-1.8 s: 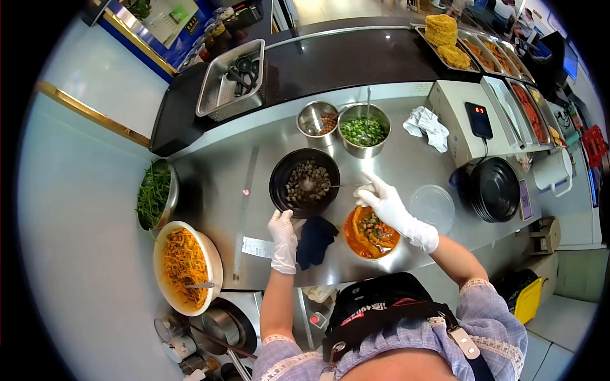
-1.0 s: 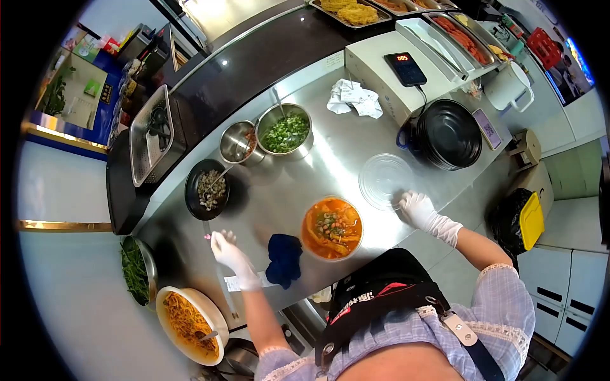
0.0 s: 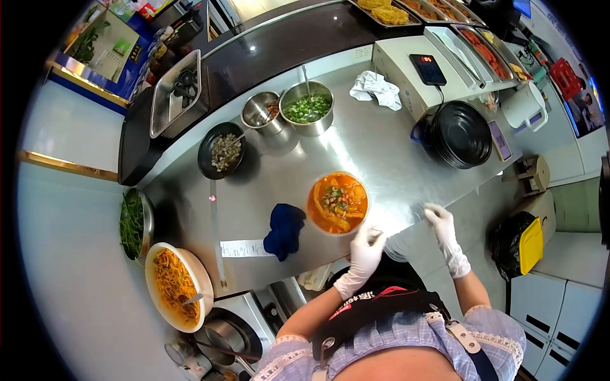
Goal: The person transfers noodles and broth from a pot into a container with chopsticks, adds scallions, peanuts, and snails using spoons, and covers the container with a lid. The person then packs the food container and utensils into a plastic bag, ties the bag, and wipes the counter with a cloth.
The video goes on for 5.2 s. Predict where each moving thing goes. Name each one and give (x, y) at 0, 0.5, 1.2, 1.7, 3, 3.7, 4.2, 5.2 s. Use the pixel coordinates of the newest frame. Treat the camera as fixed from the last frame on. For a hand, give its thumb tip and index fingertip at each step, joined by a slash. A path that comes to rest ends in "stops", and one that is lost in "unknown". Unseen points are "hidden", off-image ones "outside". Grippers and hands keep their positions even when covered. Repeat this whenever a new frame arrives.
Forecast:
clear plastic lid: (405, 231) (329, 208) (335, 201) (336, 202) (336, 201) (336, 202) (337, 205) (338, 209)
left hand: (382, 235)/(377, 227) (310, 233)/(308, 228) (312, 222)/(311, 220) (312, 221)/(314, 221) (330, 169)/(327, 174) (305, 204)/(309, 208) (316, 227)/(319, 228) (334, 238)/(336, 236)
right hand: (425, 211)/(424, 206) (333, 191)/(333, 180) (345, 174)/(346, 170) (346, 173)/(348, 176) (345, 172)/(346, 176) (360, 183)/(363, 186) (367, 201)/(370, 202) (363, 222)/(366, 226)

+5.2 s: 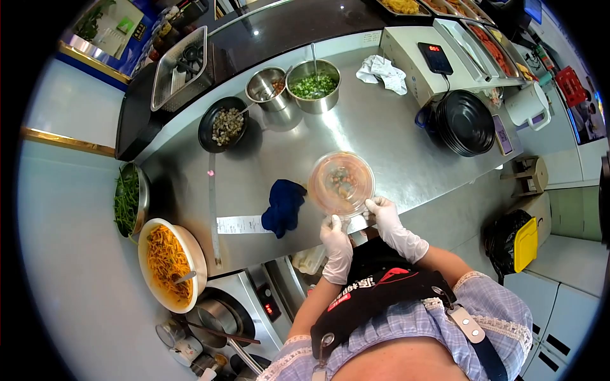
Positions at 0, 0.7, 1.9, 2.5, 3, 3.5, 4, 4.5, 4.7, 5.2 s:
clear plastic lid: (341, 185) (341, 184) (341, 181) (342, 182) (342, 184) (341, 182) (341, 182) (341, 181) (341, 181) (356, 171)
takeout container of noodle soup: (341, 186) (341, 186) (341, 186) (341, 186) (341, 186) (341, 186) (341, 186) (341, 186) (341, 183) (357, 173)
dark blue cloth: (283, 207) (283, 207) (283, 207) (283, 207) (283, 207) (283, 207) (283, 207) (283, 207) (281, 196) (311, 177)
left hand: (335, 215)/(337, 213) (345, 215)/(347, 215) (307, 191)/(312, 191) (315, 156)/(317, 162) (331, 150)/(327, 154) (309, 175)/(311, 179) (326, 210)/(327, 211) (344, 214)/(342, 212) (295, 209)/(284, 201) (324, 194)/(320, 175)
right hand: (366, 200)/(368, 204) (361, 206)/(362, 210) (363, 157)/(365, 163) (348, 150)/(352, 153) (343, 148)/(345, 151) (361, 159)/(364, 161) (370, 181)/(373, 183) (368, 194)/(370, 200) (369, 193)/(371, 199) (386, 183)/(387, 188)

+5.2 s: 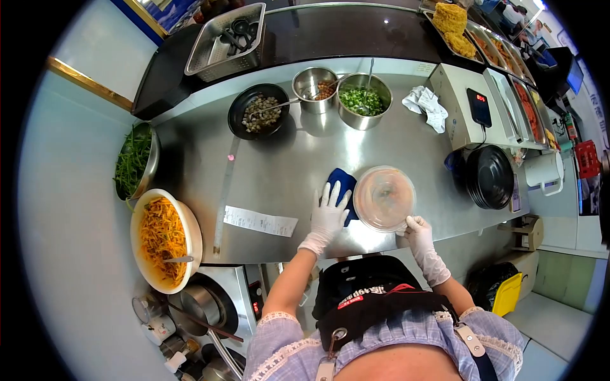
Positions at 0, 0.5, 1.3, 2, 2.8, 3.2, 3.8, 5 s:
dark blue cloth: (341, 193) (351, 159) (338, 201) stops
white printed plastic bag: hidden hidden hidden (463, 233) (472, 286) (454, 300) (441, 257) (293, 216)
left hand: (348, 212)/(348, 192) (354, 174)/(351, 153) (411, 279)/(412, 276) (451, 256)/(450, 252) (446, 259)/(443, 268) (461, 273)/(443, 272) (441, 262)/(443, 250) (280, 226)/(277, 230)
right hand: (409, 216)/(408, 221) (440, 230)/(433, 233) (446, 234)/(446, 232) (460, 239)/(460, 240) (469, 307)/(470, 306) (470, 318)/(473, 315) (446, 259)/(445, 252) (332, 204)/(331, 206)

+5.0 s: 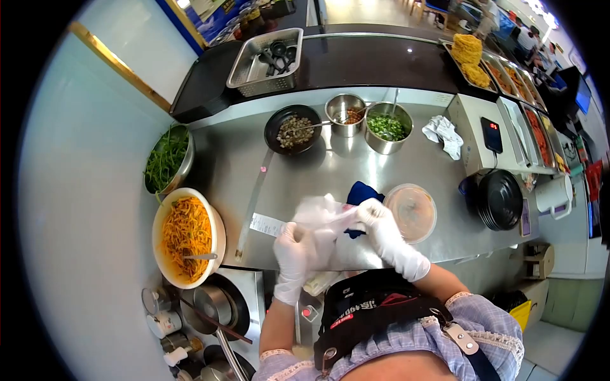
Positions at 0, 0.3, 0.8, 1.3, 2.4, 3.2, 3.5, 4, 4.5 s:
white printed plastic bag: (322, 221) (330, 201) (350, 164) (313, 181) (342, 169) (353, 172) stops
left hand: (309, 229)/(306, 233) (284, 217)/(271, 213) (320, 162)/(324, 163) (335, 184)/(331, 171) (351, 189)/(345, 172) (339, 181)/(337, 162) (353, 201)/(349, 164) (377, 205)/(371, 199) (410, 244)/(408, 244)
right hand: (357, 212)/(357, 215) (372, 162)/(367, 166) (356, 169)/(353, 168) (346, 161)/(332, 159) (373, 170)/(362, 162) (379, 166)/(367, 162) (381, 169)/(367, 165) (439, 193)/(439, 194) (428, 232)/(426, 235)

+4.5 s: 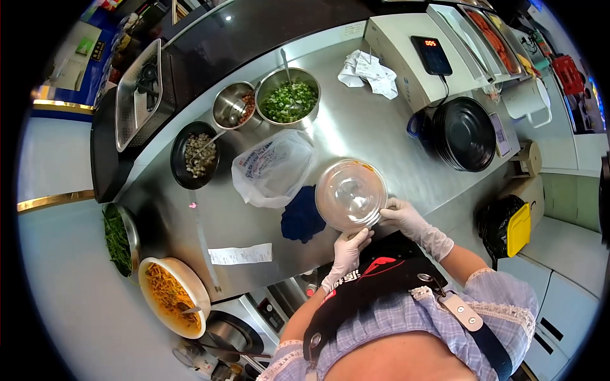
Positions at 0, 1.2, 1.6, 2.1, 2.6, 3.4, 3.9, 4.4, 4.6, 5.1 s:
clear plastic lid: (351, 194) (351, 194) (350, 196) (350, 197) (350, 196) (352, 196) (354, 203) (346, 202) (317, 194) (258, 174)
takeout container of noodle soup: (351, 195) (351, 195) (351, 195) (351, 195) (351, 195) (351, 195) (354, 203) (348, 202) (320, 193) (260, 175)
left hand: (364, 229)/(364, 226) (313, 191)/(317, 190) (324, 168)/(325, 172) (342, 158)/(339, 163) (341, 157)/(339, 163) (318, 198)/(320, 200) (324, 218)/(326, 218) (316, 214)/(320, 216) (288, 209)/(293, 211) (240, 188)/(245, 189)
right hand: (381, 210)/(381, 211) (368, 162)/(369, 166) (344, 160)/(347, 163) (347, 160)/(350, 161) (365, 165)/(365, 166) (383, 183)/(380, 178) (384, 191)/(383, 190) (378, 179)/(379, 181) (356, 165)/(357, 167) (290, 147)/(293, 149)

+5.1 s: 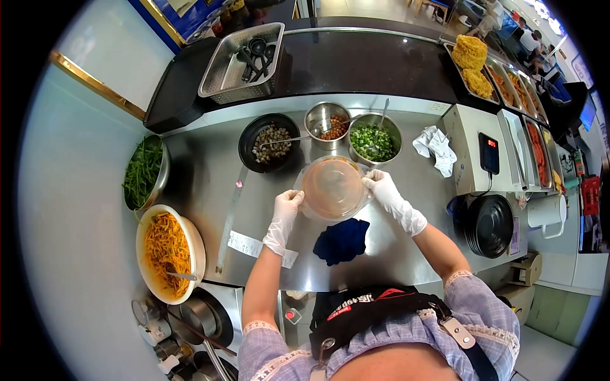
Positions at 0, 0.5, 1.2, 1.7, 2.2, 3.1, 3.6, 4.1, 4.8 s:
white printed plastic bag: (329, 200) (332, 199) (333, 195) (333, 194) (338, 194) (375, 196) stops
stack of black bowls: (489, 225) (489, 225) (489, 225) (489, 225) (489, 225) (489, 225) (489, 228) (479, 239) (537, 246)
clear plastic sleeve of lids: hidden hidden hidden hidden hidden (500, 198) (512, 204) (490, 212) (530, 240)
left hand: (303, 191)/(305, 195) (302, 202)/(302, 202) (297, 180)/(307, 181) (285, 164)/(298, 169) (313, 183)/(325, 185) (468, 240)/(463, 227) (472, 236)/(469, 225) (459, 241)/(449, 231) (515, 260)/(533, 238)
right hand: (362, 179)/(363, 183) (369, 182)/(368, 183) (362, 163)/(360, 167) (359, 159)/(353, 162) (411, 230)/(409, 219) (502, 205)/(505, 200) (521, 202)/(522, 203) (498, 225)/(497, 222) (528, 262)/(527, 264)

